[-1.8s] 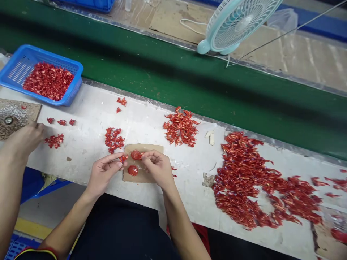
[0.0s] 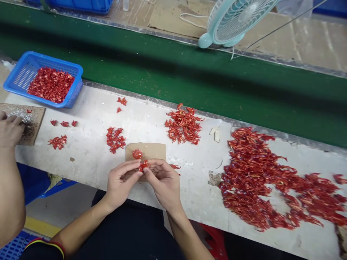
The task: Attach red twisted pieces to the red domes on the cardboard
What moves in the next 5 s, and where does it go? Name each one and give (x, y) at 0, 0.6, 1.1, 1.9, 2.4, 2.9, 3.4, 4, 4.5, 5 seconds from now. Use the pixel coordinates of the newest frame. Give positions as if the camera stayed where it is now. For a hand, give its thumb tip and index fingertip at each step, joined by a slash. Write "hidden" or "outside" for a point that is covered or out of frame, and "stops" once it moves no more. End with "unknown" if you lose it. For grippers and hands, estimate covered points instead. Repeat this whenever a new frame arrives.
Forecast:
red plastic body part: (143, 167) (200, 188) hidden hidden hidden hidden hidden hidden hidden hidden
small red twisted piece: (146, 164) (205, 189) hidden hidden hidden hidden hidden hidden hidden hidden
red plastic body part: hidden hidden (108, 147) (126, 163) (126, 161) (127, 160) (125, 160) (123, 160) (126, 161) (133, 166)
small red twisted piece: (176, 167) (176, 167) (176, 167) (176, 167) (175, 155) (176, 152) (173, 154) (143, 153) (140, 162) (137, 165)
left hand: (141, 173)/(142, 164) (115, 151)/(109, 146) (110, 150)/(105, 143) (125, 163)/(125, 158) (127, 165)/(128, 155) (126, 164)/(127, 155) (125, 164)/(126, 156) (122, 164)/(123, 156) (126, 165)/(127, 157) (134, 170)/(134, 162)
right hand: (144, 167)/(146, 164) (202, 189)/(210, 193) (225, 202)/(233, 207) (180, 170)/(178, 172) (179, 161)/(176, 159) (175, 154)/(176, 155) (173, 158)/(172, 159) (142, 155)/(144, 157) (140, 158)/(143, 162) (138, 163)/(139, 166)

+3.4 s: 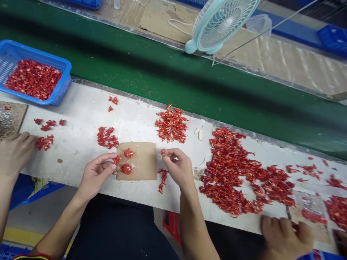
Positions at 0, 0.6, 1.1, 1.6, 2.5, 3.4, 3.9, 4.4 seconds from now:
red plastic body part: (117, 160) (114, 160) (118, 161) (125, 165) (156, 171) hidden hidden hidden
small red twisted piece: (163, 152) (135, 152) (133, 161) (130, 164) (159, 170) hidden hidden hidden
left hand: (117, 164)/(118, 156) (113, 164)/(115, 156) (118, 164)/(119, 157) (125, 170)/(125, 161) (122, 161)/(124, 153) unknown
right hand: (163, 156)/(162, 157) (134, 154)/(135, 156) (132, 157)/(135, 161) (130, 162)/(131, 165) (159, 172)/(165, 172) (219, 203)/(231, 210) unknown

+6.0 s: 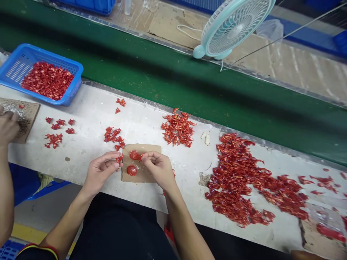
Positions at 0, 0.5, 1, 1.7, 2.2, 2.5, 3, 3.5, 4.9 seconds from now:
red plastic body part: (119, 159) (120, 160) (133, 162) (141, 165) (185, 181) (199, 198) hidden hidden hidden
small red twisted piece: (142, 156) (138, 154) (139, 162) (145, 161) (189, 180) (204, 200) hidden hidden hidden
red plastic body part: hidden hidden hidden hidden hidden (108, 134) (108, 142) (122, 157) (130, 163)
small red twisted piece: hidden hidden hidden hidden (172, 171) (172, 171) (172, 171) (173, 169) (138, 162)
left hand: (118, 164)/(119, 157) (119, 164)/(120, 156) (133, 167)/(133, 158) (139, 169)/(140, 161) (111, 141)/(107, 135) (109, 140)/(105, 139) (111, 143)/(108, 137) (124, 161)/(123, 156) (130, 167)/(130, 157)
right hand: (142, 157)/(143, 160) (137, 154)/(138, 158) (140, 160)/(140, 163) (144, 165)/(145, 163) (185, 181)/(194, 183) (199, 198)/(207, 203) (215, 198)/(219, 204) (176, 170)/(173, 170) (140, 159)/(141, 164)

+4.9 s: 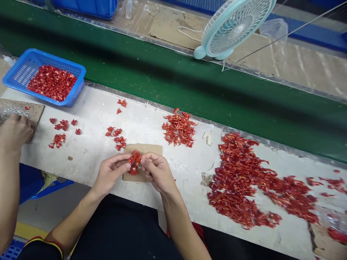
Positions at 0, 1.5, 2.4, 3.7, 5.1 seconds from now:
red plastic body part: (131, 162) (200, 196) hidden hidden hidden
small red twisted piece: (139, 161) (202, 199) hidden hidden hidden
red plastic body part: hidden (110, 132) (112, 143) (123, 159) (137, 161)
small red twisted piece: hidden (172, 180) (172, 180) (141, 154) (140, 160)
left hand: (131, 165)/(131, 156) (112, 135)/(112, 130) (113, 143)/(111, 138) (122, 162)/(122, 154) (137, 164)/(137, 157)
right hand: (140, 158)/(141, 162) (201, 197)/(207, 203) (201, 194)/(203, 193) (140, 154)/(139, 157) (141, 164)/(143, 161)

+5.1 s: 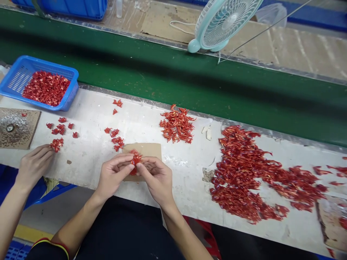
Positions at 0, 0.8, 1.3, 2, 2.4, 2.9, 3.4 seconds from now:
red plastic body part: (134, 162) (206, 191) (243, 223) hidden hidden hidden hidden
small red twisted piece: (138, 160) (210, 193) (247, 228) hidden hidden hidden hidden
red plastic body part: hidden hidden (114, 144) (118, 154) (122, 157) (115, 157) (116, 157)
small red twisted piece: (168, 186) (168, 186) (168, 186) (169, 186) (162, 180) (140, 154) (137, 154)
left hand: (134, 165)/(134, 158) (114, 150)/(112, 144) (117, 146)/(113, 139) (120, 155)/(116, 147) (123, 160)/(122, 154) (115, 160)/(116, 152) (116, 161)/(116, 154)
right hand: (138, 164)/(140, 161) (204, 191)/(219, 197) (244, 224)/(255, 235) (181, 195)/(169, 187) (166, 183)/(160, 181) (138, 153)/(138, 156) (134, 153)/(136, 157)

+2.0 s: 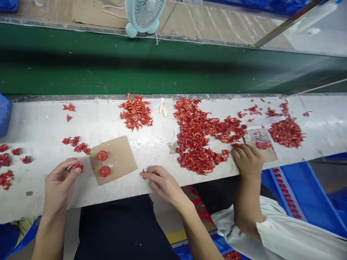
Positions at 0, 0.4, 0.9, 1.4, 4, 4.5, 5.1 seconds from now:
small red twisted piece: (144, 173) (135, 171) (107, 156) (105, 157) hidden hidden hidden
left hand: (80, 168)/(76, 160) (85, 171)/(85, 165) (77, 175)/(79, 165) (77, 176)/(79, 167) unknown
right hand: (153, 178)/(142, 175) (136, 174)/(131, 174) (99, 158)/(104, 159) (96, 159)/(102, 161) (208, 173)/(219, 177) (217, 158)/(219, 158) (180, 154)/(180, 150)

